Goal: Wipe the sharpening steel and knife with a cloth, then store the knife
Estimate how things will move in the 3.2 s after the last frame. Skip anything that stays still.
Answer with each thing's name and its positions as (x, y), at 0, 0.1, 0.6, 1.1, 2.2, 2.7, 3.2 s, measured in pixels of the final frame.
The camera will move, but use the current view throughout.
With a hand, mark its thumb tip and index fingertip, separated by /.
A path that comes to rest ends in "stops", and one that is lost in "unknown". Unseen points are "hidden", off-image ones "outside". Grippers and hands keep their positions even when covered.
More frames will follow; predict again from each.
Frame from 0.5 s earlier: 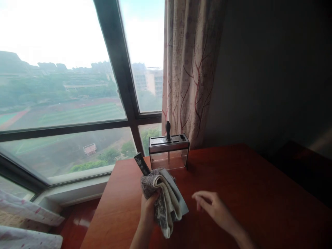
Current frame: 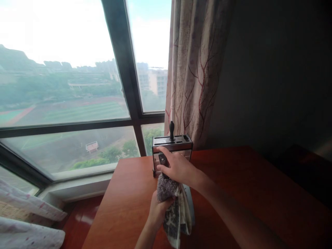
cleaver with dark handle: (179, 186) (178, 185) (180, 169) (183, 152) (162, 130) (162, 148) (162, 152)
left hand: (176, 197)/(174, 188) (175, 195)/(174, 187) (181, 199)/(180, 195) (179, 197)/(176, 192) (171, 188)/(171, 185) stops
right hand: (159, 167)/(157, 148) (159, 166)/(155, 152) (170, 144)/(168, 137) (182, 119)/(181, 110) (153, 110)/(149, 99) (154, 128)/(153, 117) (155, 135)/(156, 125)

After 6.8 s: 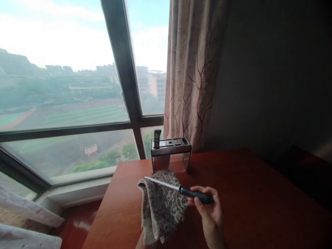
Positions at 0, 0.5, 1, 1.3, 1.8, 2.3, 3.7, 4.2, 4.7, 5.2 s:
gray and cream cloth: hidden hidden hidden (163, 201) (164, 200) (171, 205) (165, 203) (161, 202) (157, 202) (156, 200)
black-handled sharpening steel: (179, 189) (173, 210) (170, 209) (174, 201) (179, 193) (177, 193) (166, 194) (164, 194) (169, 201) (173, 197)
right hand: (199, 198)/(204, 194) (189, 215)/(186, 218) (176, 216)/(176, 217) (183, 209)/(181, 208) (197, 199)/(193, 202) (188, 202)/(186, 203) (179, 198)/(175, 209) (175, 208)/(171, 200) (188, 201)/(179, 209) (191, 201)/(186, 203)

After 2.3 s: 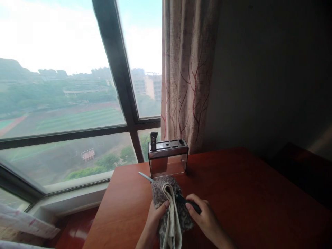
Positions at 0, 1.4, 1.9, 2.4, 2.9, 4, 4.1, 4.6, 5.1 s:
gray and cream cloth: (170, 209) (164, 207) (160, 207) (156, 206) (155, 204) (149, 202) (151, 203) (164, 210) (149, 201)
black-handled sharpening steel: (176, 196) (164, 197) (163, 198) (168, 204) (172, 200) (176, 199) (178, 199) (167, 198) (172, 199)
left hand: (168, 200)/(165, 191) (162, 195)/(161, 192) (158, 192)/(156, 187) (153, 191)/(150, 186) (152, 190)/(151, 187) (144, 190)/(146, 190) (146, 190)/(148, 190) (161, 195)/(159, 192) (144, 190)/(145, 189)
right hand: (187, 204)/(185, 206) (177, 201)/(174, 213) (174, 212)/(170, 203) (186, 204)/(178, 213) (190, 203)/(185, 205) (198, 195)/(192, 201) (198, 194)/(193, 200) (181, 201)/(175, 205) (190, 207)/(185, 198)

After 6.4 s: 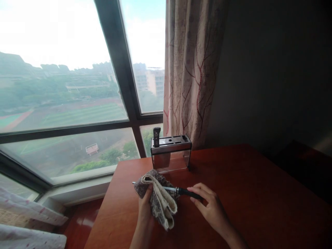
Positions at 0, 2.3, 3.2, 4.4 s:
gray and cream cloth: (157, 196) hidden (157, 203) (154, 198)
black-handled sharpening steel: (173, 190) (192, 192) (192, 187) (176, 196)
right hand: (193, 197)/(187, 191) (218, 184)/(214, 186) (219, 179)/(222, 192) (198, 208)/(192, 198)

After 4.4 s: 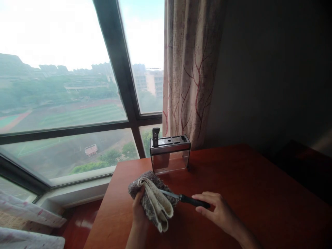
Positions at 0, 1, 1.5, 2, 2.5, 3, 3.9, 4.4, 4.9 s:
gray and cream cloth: (153, 199) (149, 197) (153, 198) (156, 200) (160, 201) (160, 201) (159, 200) (150, 195) (165, 203)
black-handled sharpening steel: (175, 196) (166, 197) (166, 196) (164, 197) (158, 191) (158, 190) (158, 191) (167, 193) (162, 190)
right hand: (197, 208)/(191, 198) (188, 207)/(184, 200) (186, 202)/(182, 207) (184, 198)/(182, 212) (175, 201)/(172, 194) (172, 202)/(169, 194) (172, 201)/(169, 197) (186, 197)/(182, 197) (176, 199)/(174, 197)

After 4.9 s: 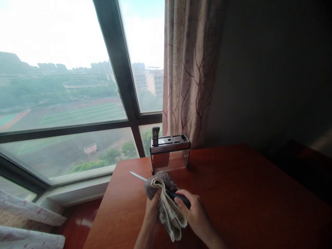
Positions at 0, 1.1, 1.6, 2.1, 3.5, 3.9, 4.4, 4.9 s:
gray and cream cloth: (165, 202) (147, 194) (153, 206) (149, 199) (148, 196) (137, 194) stops
black-handled sharpening steel: (162, 189) (178, 194) (192, 193) (179, 196) (159, 204) (167, 212) (158, 198) (160, 212)
left hand: (162, 188)/(161, 184) (142, 186)/(142, 183) (145, 197)/(144, 193) (138, 190)/(144, 182) (141, 184)/(145, 182) (124, 187)/(129, 179) unknown
right hand: (176, 198)/(174, 196) (201, 200)/(196, 194) (216, 182)/(213, 190) (201, 192)/(196, 198) (173, 222)/(169, 218) (186, 219)/(181, 221) (170, 215)/(167, 217) (177, 230)/(175, 231)

